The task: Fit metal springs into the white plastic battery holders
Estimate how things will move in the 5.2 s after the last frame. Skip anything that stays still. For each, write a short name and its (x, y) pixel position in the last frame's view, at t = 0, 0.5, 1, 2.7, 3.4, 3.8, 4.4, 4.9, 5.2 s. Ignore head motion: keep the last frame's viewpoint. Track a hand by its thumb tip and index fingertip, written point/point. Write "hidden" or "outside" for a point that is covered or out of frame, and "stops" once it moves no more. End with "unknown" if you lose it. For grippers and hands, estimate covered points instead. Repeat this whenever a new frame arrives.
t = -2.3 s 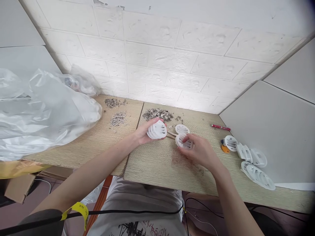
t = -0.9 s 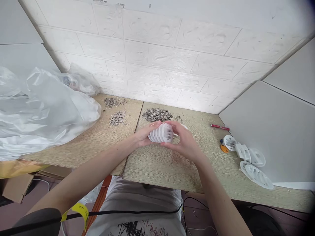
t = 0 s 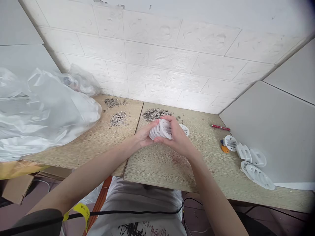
stack of white plastic battery holders: (159, 130) (160, 131) (159, 132) outside hidden hidden hidden hidden hidden
left hand: (159, 119)/(166, 123) (162, 121)/(167, 124) (154, 113)/(168, 120) (154, 114)/(162, 116) (157, 119)/(161, 118) (164, 126)/(167, 124) (162, 127)/(165, 126) (165, 132)/(168, 132) (167, 157)/(173, 165)
right hand: (154, 138)/(161, 119) (154, 142)/(162, 120) (156, 142)/(156, 120) outside/(238, 230) unknown

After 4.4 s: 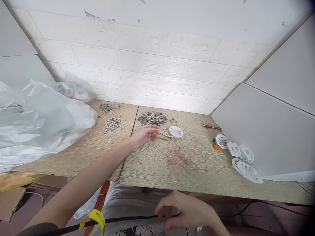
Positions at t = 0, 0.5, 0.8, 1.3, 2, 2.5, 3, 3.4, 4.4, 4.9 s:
round white plastic battery holder: (176, 132) (176, 130) (177, 132) (178, 132) (178, 132) (176, 135) (177, 134) (184, 132) (159, 134) (160, 136)
left hand: (157, 129)/(159, 128) (160, 134)/(162, 134) (161, 158)/(167, 166) outside/(162, 226) (139, 194)/(142, 199) (125, 200)/(127, 209) unknown
right hand: (167, 226)/(157, 219) (171, 132)/(170, 125) (173, 132)/(170, 132) (173, 132)/(171, 132) (175, 132)/(171, 132) (172, 139)/(170, 132) (172, 140)/(172, 129) (178, 138)/(181, 122) (218, 139)/(231, 135) (221, 141)/(220, 139)

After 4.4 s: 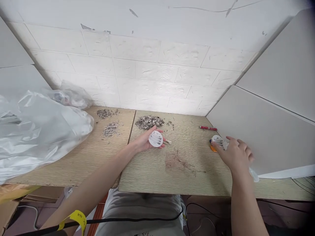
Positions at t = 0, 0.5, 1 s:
round white plastic battery holder: (218, 140) (215, 136) (214, 134)
right hand: (213, 140)/(225, 136) (216, 142)/(215, 140) (214, 139)/(214, 140)

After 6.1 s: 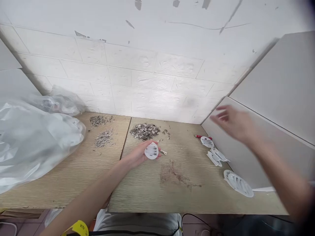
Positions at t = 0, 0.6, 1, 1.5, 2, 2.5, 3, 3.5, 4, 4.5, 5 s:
round white plastic battery holder: (207, 142) (194, 134) (187, 130) (149, 146) (147, 146) (147, 146) hidden hidden hidden hidden hidden
fanned stack of white battery holders: (238, 183) (238, 183) (238, 183) (238, 183) (238, 183) (223, 179) (158, 157) (155, 154) (151, 159) (151, 149) (152, 151)
loose pile of white battery holders: (217, 157) (217, 157) (217, 157) (217, 157) (217, 157) (217, 157) (217, 157) (217, 157) (217, 157) (217, 157) (211, 156)
left hand: (153, 140)/(158, 143) (149, 136)/(157, 142) (148, 136)/(157, 140) (147, 133)/(156, 137) (147, 134)/(154, 137) (147, 136)/(153, 138) (148, 135)/(162, 141) (156, 142)/(163, 145) (161, 154)/(165, 146) (156, 142)/(158, 141) (157, 144)/(159, 143)

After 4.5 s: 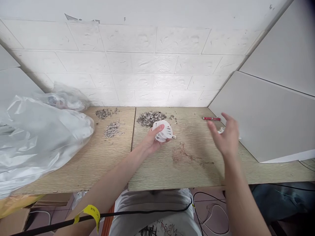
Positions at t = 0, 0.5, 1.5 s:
loose pile of white battery holders: (222, 131) (220, 135) (186, 130)
right hand: (206, 123)/(218, 113) (208, 136)/(216, 128) (183, 131)/(183, 122)

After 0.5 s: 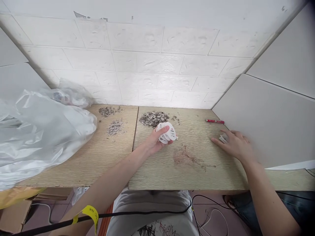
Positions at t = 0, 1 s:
loose pile of white battery holders: (224, 138) (191, 131)
right hand: (212, 138)/(220, 131) (187, 132)/(186, 123)

